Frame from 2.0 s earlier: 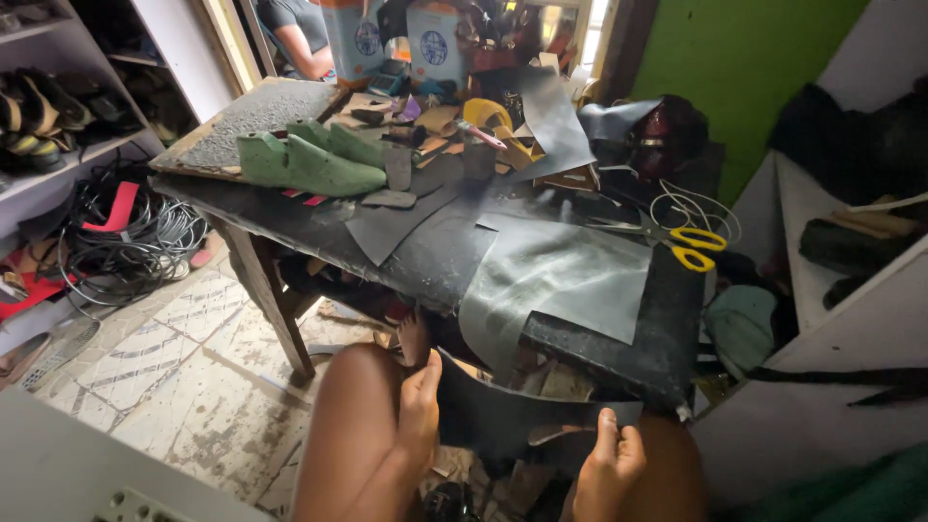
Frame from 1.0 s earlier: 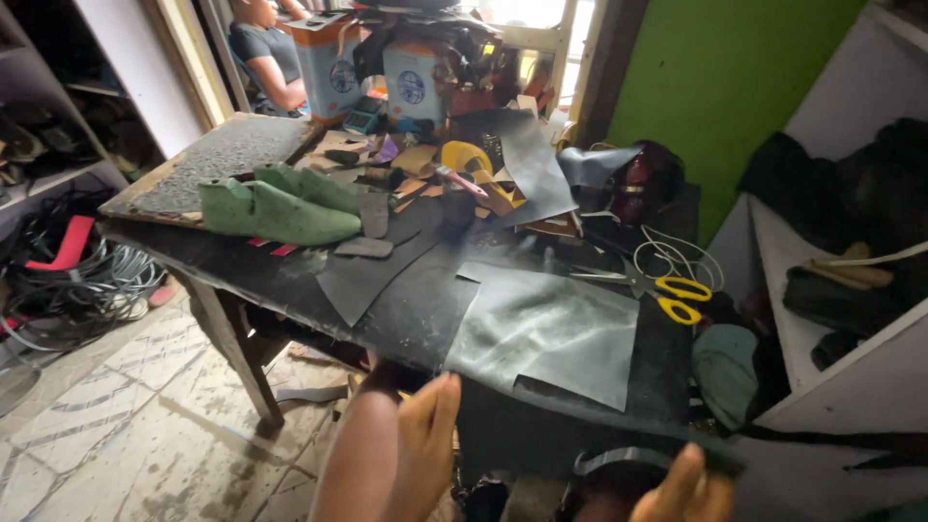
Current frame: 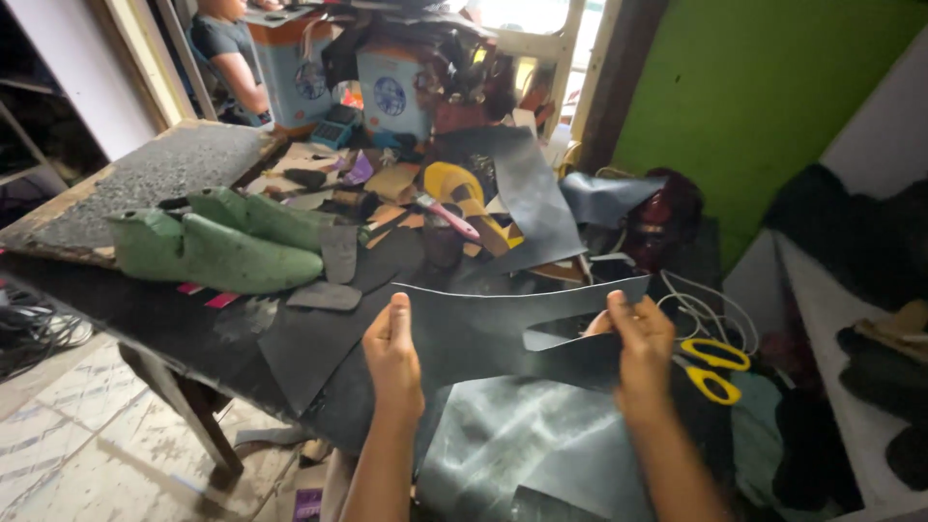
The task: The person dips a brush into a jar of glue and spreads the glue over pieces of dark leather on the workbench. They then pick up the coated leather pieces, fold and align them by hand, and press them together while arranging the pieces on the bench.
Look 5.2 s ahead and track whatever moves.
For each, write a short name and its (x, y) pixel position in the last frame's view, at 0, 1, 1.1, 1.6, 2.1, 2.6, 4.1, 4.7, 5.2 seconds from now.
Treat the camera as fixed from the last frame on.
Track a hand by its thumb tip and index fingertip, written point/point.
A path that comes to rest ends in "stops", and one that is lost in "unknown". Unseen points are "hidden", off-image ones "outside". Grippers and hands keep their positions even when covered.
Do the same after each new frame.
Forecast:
dark leather piece with a slot: (505, 334) (496, 318) (495, 306) (470, 300) stops
left hand: (396, 299)/(401, 341) (366, 311)/(414, 296) (369, 312)/(427, 286) (460, 324)/(474, 297) (468, 343)/(456, 291) (471, 352)/(467, 294) (477, 355)/(465, 294) stops
right hand: (616, 294)/(604, 305) (606, 301)/(597, 306) (602, 301)/(593, 304) (566, 320)/(549, 325) (590, 307)/(573, 312) (592, 306)/(581, 305) (597, 308)/(596, 298) stops

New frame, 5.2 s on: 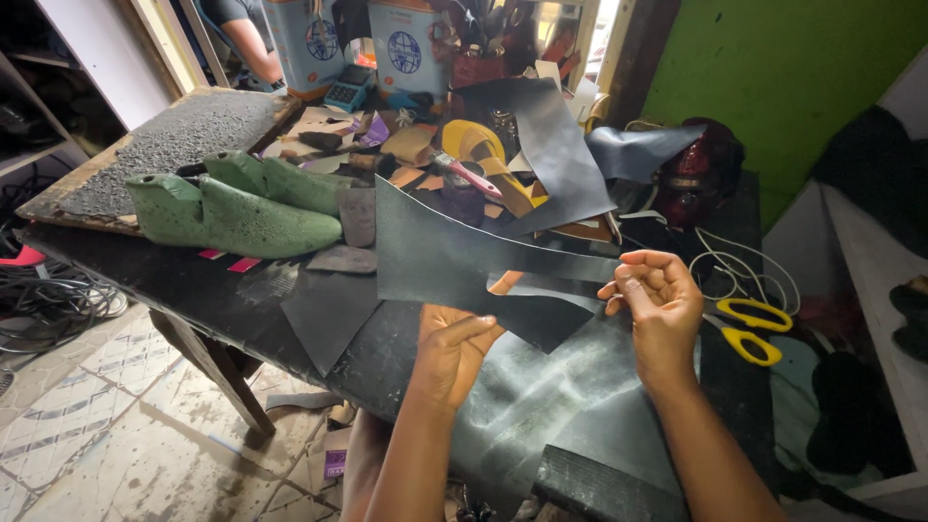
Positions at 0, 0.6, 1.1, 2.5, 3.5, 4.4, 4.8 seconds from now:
dark leather piece with a slot: (478, 267) (462, 263) (454, 260) (465, 262) (491, 270) (487, 274) (480, 272)
left hand: (492, 319)/(480, 261) (483, 308)/(470, 260) (483, 302)/(474, 247) (494, 305)/(482, 249) (514, 308)/(512, 270) (511, 308)/(508, 271) (500, 304)/(492, 266)
right hand: (622, 269)/(625, 259) (619, 272)/(614, 275) (538, 321)/(528, 313) (547, 321)/(538, 314) (543, 307)/(559, 291) (546, 305)/(550, 298) (637, 258)/(634, 263)

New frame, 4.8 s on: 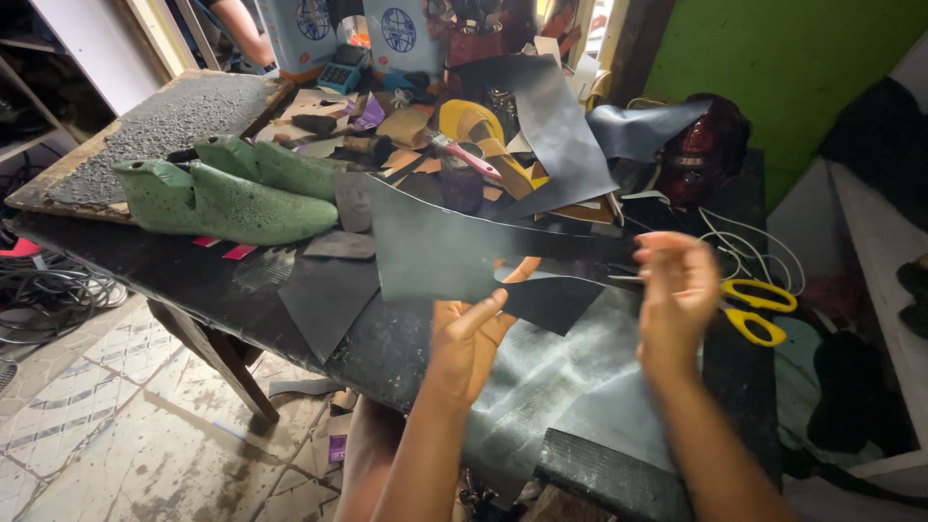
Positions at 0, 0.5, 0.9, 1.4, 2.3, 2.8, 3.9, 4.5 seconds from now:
dark leather piece with a slot: (483, 258) (456, 256) (528, 352) (586, 319) (711, 228) (707, 217) stops
left hand: (504, 291)/(495, 251) (436, 267)/(455, 238) (457, 285)/(527, 336) (438, 268)/(538, 314) (483, 299)/(475, 280) (637, 389)/(620, 330) (617, 397)/(619, 336) (543, 370)/(510, 264)
right hand: (645, 242)/(641, 247) (720, 250)/(738, 237) (671, 235)/(621, 248) (649, 280)/(640, 251) (764, 264)/(788, 250) (757, 254)/(777, 243) stops

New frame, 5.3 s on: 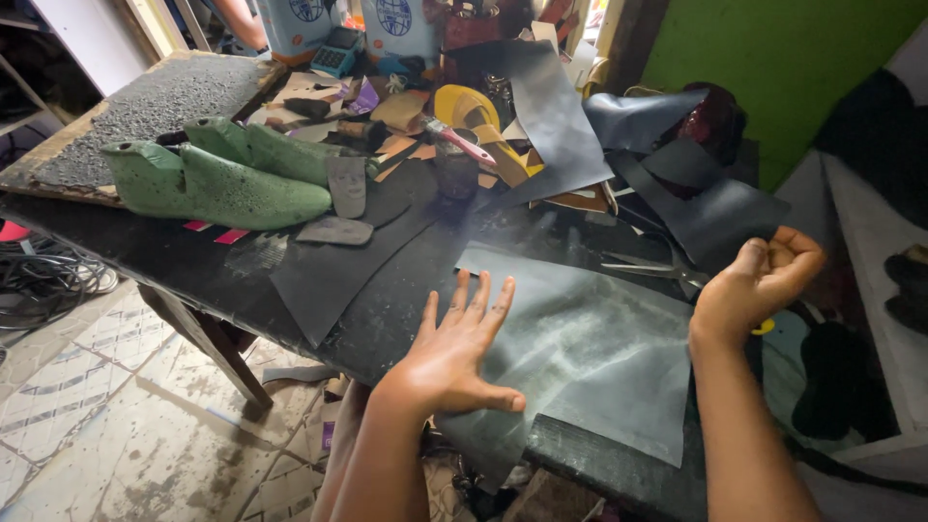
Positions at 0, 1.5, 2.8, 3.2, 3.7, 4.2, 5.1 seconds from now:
dark leather piece with a slot: (705, 210) (706, 196) (749, 293) (744, 291) (738, 291) (738, 295) (745, 294)
left hand: (522, 410)/(506, 279) (539, 324)/(537, 262) (497, 354)/(564, 335) (517, 327)/(561, 306) (499, 352)/(565, 325) (499, 328)/(537, 273) (521, 324)/(480, 253)
right hand: (758, 244)/(776, 230) (758, 242)/(776, 229) (769, 234)/(786, 238) (756, 249)/(770, 240) (756, 269)/(762, 242) (765, 278)/(751, 239) (727, 294)/(715, 249)

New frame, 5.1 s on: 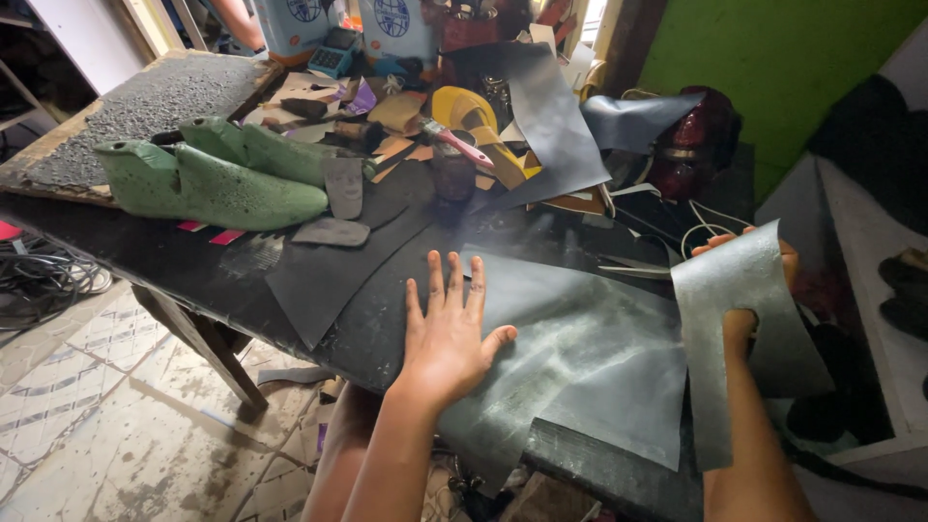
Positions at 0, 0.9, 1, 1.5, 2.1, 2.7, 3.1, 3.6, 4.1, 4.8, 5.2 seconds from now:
dark leather piece with a slot: (740, 297) (735, 299) (739, 300) (736, 301) (738, 300) (743, 299) (741, 299) (739, 301) (740, 300) (743, 305) (674, 317)
large shiny grey leather sheet: (557, 358) (553, 364) (557, 366) (558, 361) (554, 336) (535, 315) (544, 320) (543, 332) (538, 343) (539, 353) (534, 359)
left hand: (515, 329)/(473, 257) (486, 300)/(464, 313) (494, 304)/(473, 309) (504, 316)/(497, 314) (485, 337)/(446, 253) (460, 322)/(413, 219) (468, 327)/(429, 223) (481, 299)/(447, 241) (447, 282)/(432, 240) (427, 291)/(432, 256) (450, 301)/(458, 280)
right hand: (722, 298)/(708, 252) (732, 363)/(731, 322) (733, 363)/(733, 322) (737, 368)/(743, 332) (713, 367)/(724, 337) (705, 355)/(717, 331) (712, 343)/(725, 323) (722, 327)/(735, 310) (714, 324)/(725, 312) (662, 256)/(671, 244) (643, 249)/(649, 238)

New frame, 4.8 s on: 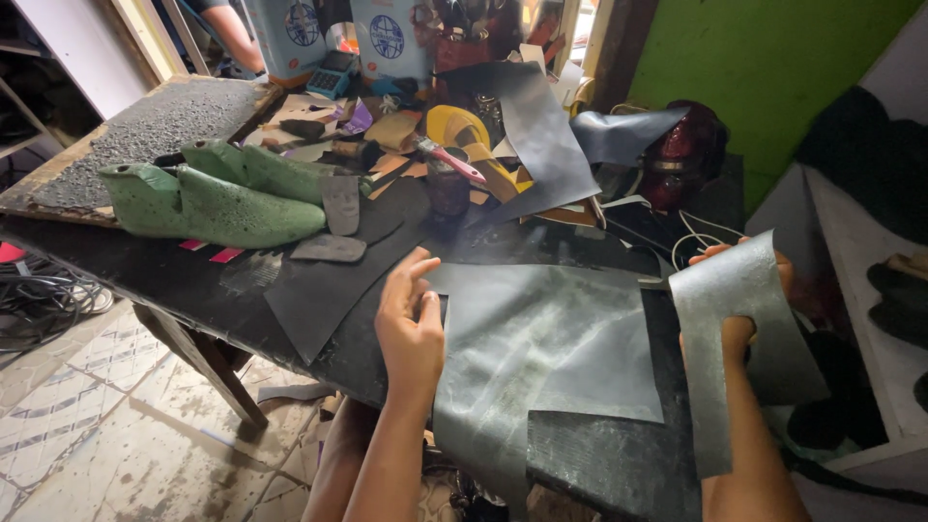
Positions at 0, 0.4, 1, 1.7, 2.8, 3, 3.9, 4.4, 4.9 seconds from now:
dark leather piece with a slot: (737, 304) (669, 316) (563, 315) (742, 358) (558, 318) (551, 310) (569, 274) (589, 265) (588, 263)
large shiny grey leather sheet: (539, 354) (535, 360) (554, 379) (545, 372) (561, 389) stops
left hand: (430, 296)/(435, 262) (453, 305)/(460, 285) (491, 313)/(513, 297) (480, 321)/(523, 384) (437, 309)/(503, 312) (447, 314)/(492, 305) (477, 312)/(507, 287) (487, 306)/(509, 283) (483, 305)/(495, 271)
right hand: (657, 259)/(665, 247) (638, 252)/(643, 241) (629, 262)/(632, 248) (739, 255)/(730, 249) (639, 254)/(630, 252) (642, 253)/(631, 252) (605, 272)/(596, 254) (613, 260)/(613, 243) (623, 254)/(618, 244)

